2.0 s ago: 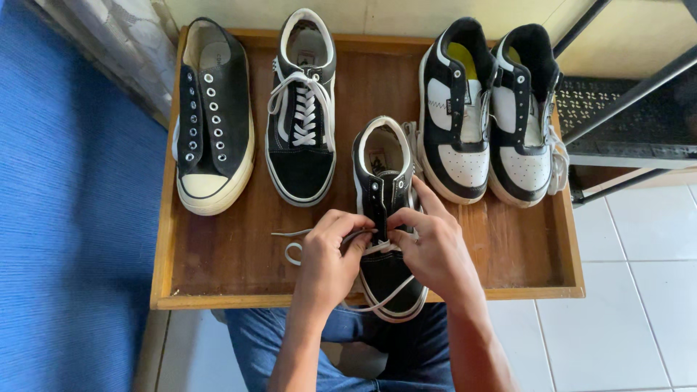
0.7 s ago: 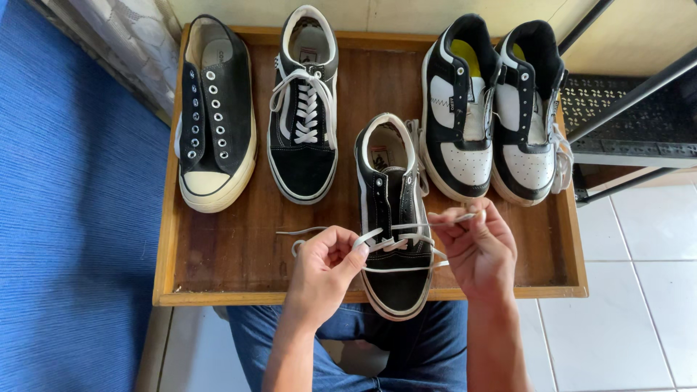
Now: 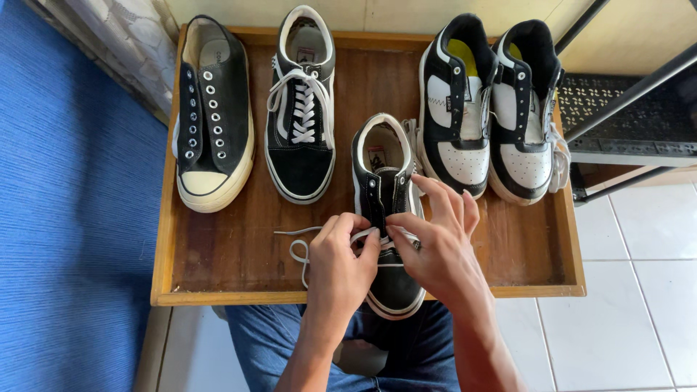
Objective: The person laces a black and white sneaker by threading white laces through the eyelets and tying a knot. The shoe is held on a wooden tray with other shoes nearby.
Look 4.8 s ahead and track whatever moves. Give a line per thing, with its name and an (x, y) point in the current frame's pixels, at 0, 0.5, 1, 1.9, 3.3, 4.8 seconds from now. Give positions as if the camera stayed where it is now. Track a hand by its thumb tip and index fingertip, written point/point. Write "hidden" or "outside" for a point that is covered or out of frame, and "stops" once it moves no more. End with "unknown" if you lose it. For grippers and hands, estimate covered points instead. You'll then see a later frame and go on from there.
left hand: (375, 230)/(367, 225) (372, 236)/(374, 230) (370, 242)/(365, 232) (363, 246)/(360, 228) (374, 239)/(371, 231) (390, 242)/(386, 221)
right hand: (391, 232)/(390, 221) (394, 234)/(393, 229) (407, 224)/(405, 220) (421, 219)/(424, 212) (410, 222)/(412, 216) (411, 220)/(412, 210)

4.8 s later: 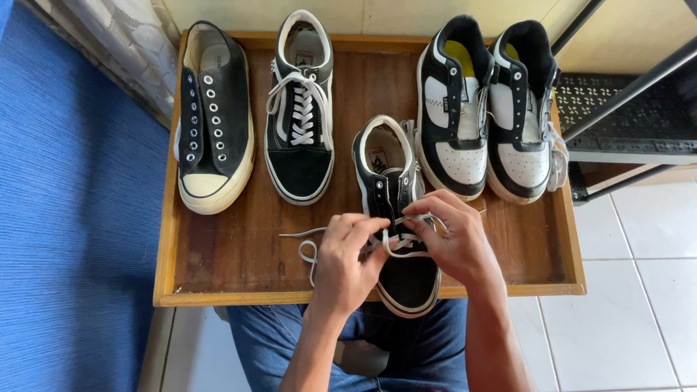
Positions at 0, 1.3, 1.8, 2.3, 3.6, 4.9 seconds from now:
left hand: (389, 242)/(385, 221) (382, 222)/(393, 187) (382, 241)/(387, 225) (388, 234)/(380, 234) (382, 215)/(390, 195) (390, 216)/(395, 190)
right hand: (410, 220)/(411, 209) (408, 223)/(414, 203) (410, 229)/(405, 217) (406, 227)/(404, 217) (485, 184)/(481, 187) (413, 219)/(414, 213)

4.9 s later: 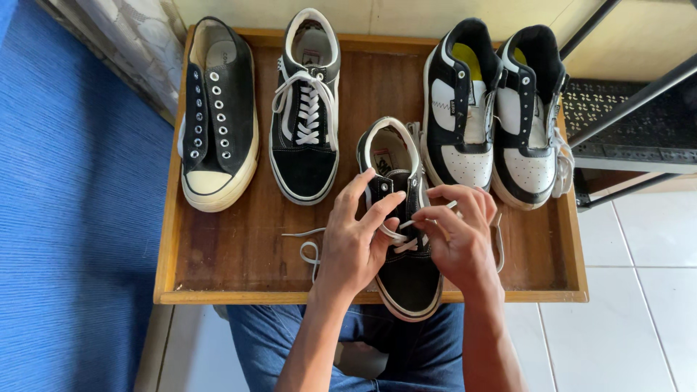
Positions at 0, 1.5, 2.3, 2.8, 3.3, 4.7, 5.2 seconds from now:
white shoelace: (403, 240) (403, 241) (418, 242) (431, 240) (430, 241) (441, 233) (437, 242)
left hand: (395, 217)/(401, 192) (375, 278)/(366, 288) (403, 232)/(413, 217) (397, 232)/(409, 216) (392, 233)/(404, 221) (358, 256)/(350, 266) (405, 248)/(397, 228)
right hand: (418, 221)/(419, 215) (447, 210)/(453, 199) (447, 226)/(441, 220) (512, 227)/(485, 216) (521, 231)/(491, 218) (584, 199)/(552, 202) (522, 237)/(490, 232)

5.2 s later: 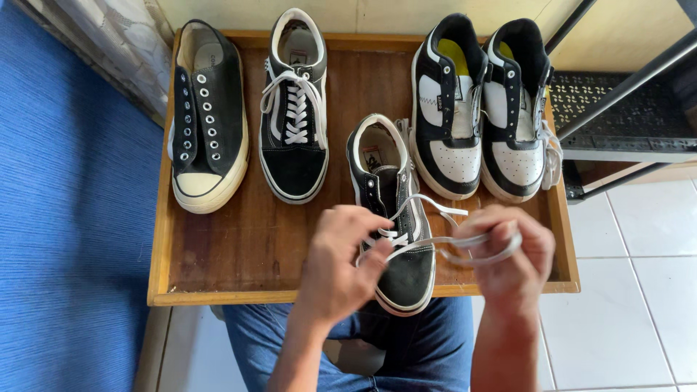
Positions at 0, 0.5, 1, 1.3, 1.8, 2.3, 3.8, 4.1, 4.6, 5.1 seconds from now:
white shoelace: (425, 237) (423, 241) (413, 238) (416, 236) (412, 236) (408, 233) (410, 236) (411, 237) (410, 236) (403, 236)
left hand: (393, 245)/(386, 225) (389, 290)/(385, 292) (394, 257)/(379, 232) (411, 247)/(405, 251) (408, 251)/(400, 240) (412, 244)/(407, 243) (402, 231)/(400, 221) (403, 233)/(398, 224) (394, 235)/(391, 227) (363, 233)/(372, 233)
right hand: (508, 230)/(477, 226) (515, 219)/(474, 212) (444, 221)/(415, 216) (429, 225)/(407, 211) (418, 236)/(419, 225) (414, 240)/(414, 225) (413, 223)/(418, 222) (410, 216)/(413, 219) stops

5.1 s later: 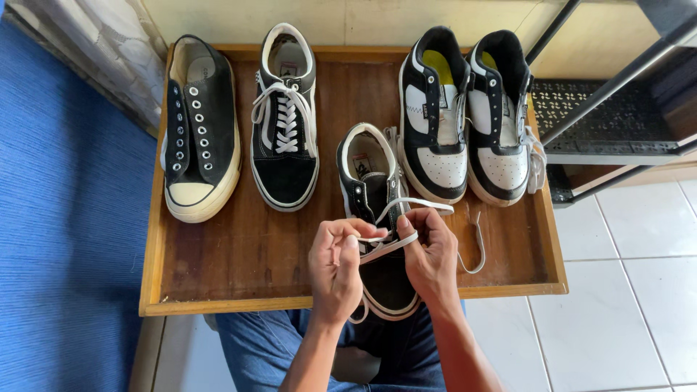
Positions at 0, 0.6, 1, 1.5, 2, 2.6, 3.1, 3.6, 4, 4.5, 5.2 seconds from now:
left hand: (353, 237)/(361, 237) (357, 236)/(357, 229) (390, 234)/(384, 230) (387, 233)/(383, 230) (383, 239)/(380, 242) (384, 232)/(377, 231) (378, 233)/(370, 235) (386, 234)/(383, 225) (380, 236)/(385, 232) (378, 236)/(371, 234) (362, 231)/(362, 243)

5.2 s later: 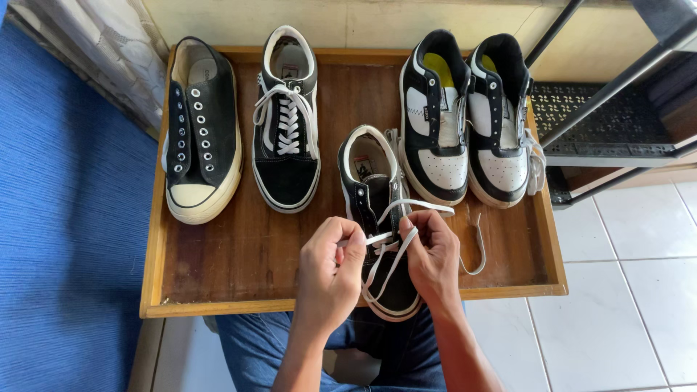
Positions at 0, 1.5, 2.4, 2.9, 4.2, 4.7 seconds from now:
left hand: (364, 232)/(363, 243) (373, 236)/(365, 222) (371, 258)/(367, 257) (380, 241)/(365, 231) (374, 276)/(358, 285) (373, 269)/(373, 268)
right hand: (403, 219)/(403, 226) (406, 220)/(405, 224) (405, 219)/(404, 224) (397, 222)/(400, 224) (410, 243)/(407, 221) (404, 234)/(404, 222)

